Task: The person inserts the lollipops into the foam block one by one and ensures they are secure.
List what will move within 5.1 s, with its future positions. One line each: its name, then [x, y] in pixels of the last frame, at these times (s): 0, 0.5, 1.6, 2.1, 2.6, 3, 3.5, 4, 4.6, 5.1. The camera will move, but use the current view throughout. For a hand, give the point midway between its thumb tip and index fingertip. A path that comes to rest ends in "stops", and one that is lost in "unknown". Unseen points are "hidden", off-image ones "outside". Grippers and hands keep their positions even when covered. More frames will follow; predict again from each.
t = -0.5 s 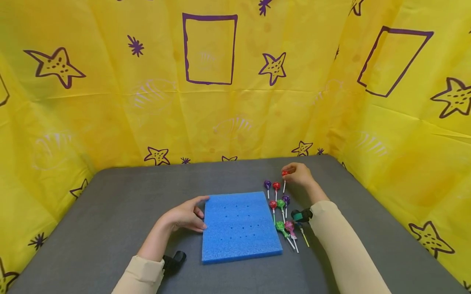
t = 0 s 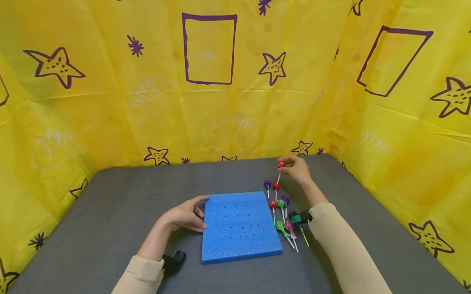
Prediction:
red lollipop: [281, 167] [260, 170] [228, 189] [226, 192] stops
right hand: [277, 165] [255, 169] [222, 188] [221, 192] [219, 195] [219, 196] [219, 194] [221, 189] [241, 171] [263, 166]

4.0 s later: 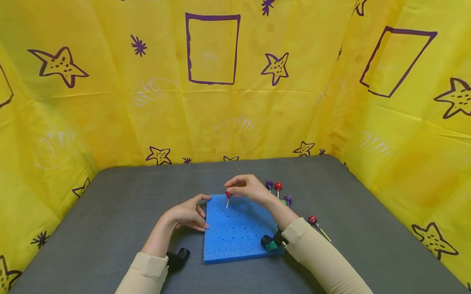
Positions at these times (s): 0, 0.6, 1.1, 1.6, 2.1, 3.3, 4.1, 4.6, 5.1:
red lollipop: [278, 188] [278, 188] [278, 188] [278, 188] [278, 188] [278, 190] [281, 181] [283, 178] [278, 181]
right hand: [223, 189] [244, 171] [265, 167] [277, 172] [276, 181] [276, 189] [279, 182] [279, 176] [274, 181]

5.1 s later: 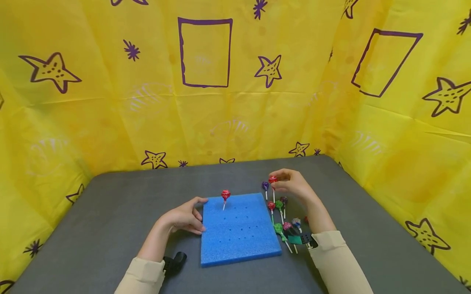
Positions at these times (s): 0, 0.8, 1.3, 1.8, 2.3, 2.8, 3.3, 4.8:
red lollipop: [272, 181] [265, 180] [258, 181] [249, 185] [241, 191] [239, 193] [238, 195] [235, 195]
right hand: [269, 181] [261, 180] [254, 181] [245, 184] [237, 191] [235, 193] stops

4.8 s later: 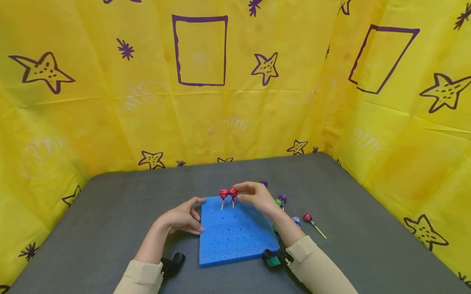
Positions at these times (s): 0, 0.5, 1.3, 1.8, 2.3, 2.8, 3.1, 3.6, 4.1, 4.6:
right hand: [232, 194] [241, 186] [263, 176] [265, 186] [264, 189] [264, 190] [263, 190] [263, 193] [264, 192] [262, 186]

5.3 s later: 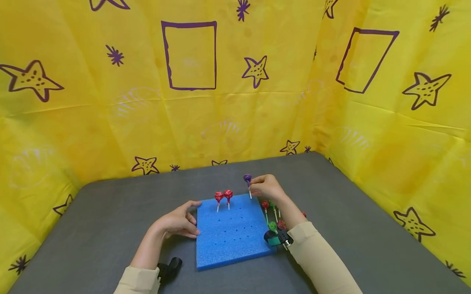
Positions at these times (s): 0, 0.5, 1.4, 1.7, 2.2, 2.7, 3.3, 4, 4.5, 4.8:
purple lollipop: [248, 180] [242, 185] [240, 190] [240, 191] [240, 194] stops
right hand: [247, 187] [241, 192] [238, 197] [238, 198] [238, 202] [238, 204] [239, 203] [239, 203] [257, 191] [272, 187]

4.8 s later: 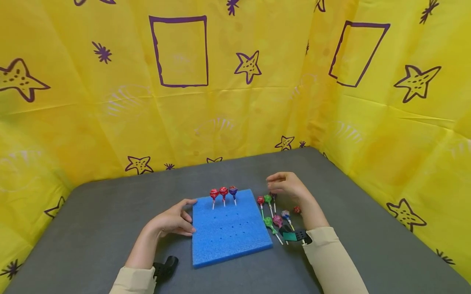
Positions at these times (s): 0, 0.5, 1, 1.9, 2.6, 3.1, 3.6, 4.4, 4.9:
purple lollipop: [274, 198] [274, 198] [274, 198] [273, 195] [274, 195] [277, 190] [269, 182] [254, 179] [244, 182]
right hand: [266, 184] [273, 186] [271, 191] [269, 196] [270, 195] [273, 188] [265, 180] [250, 178] [241, 180]

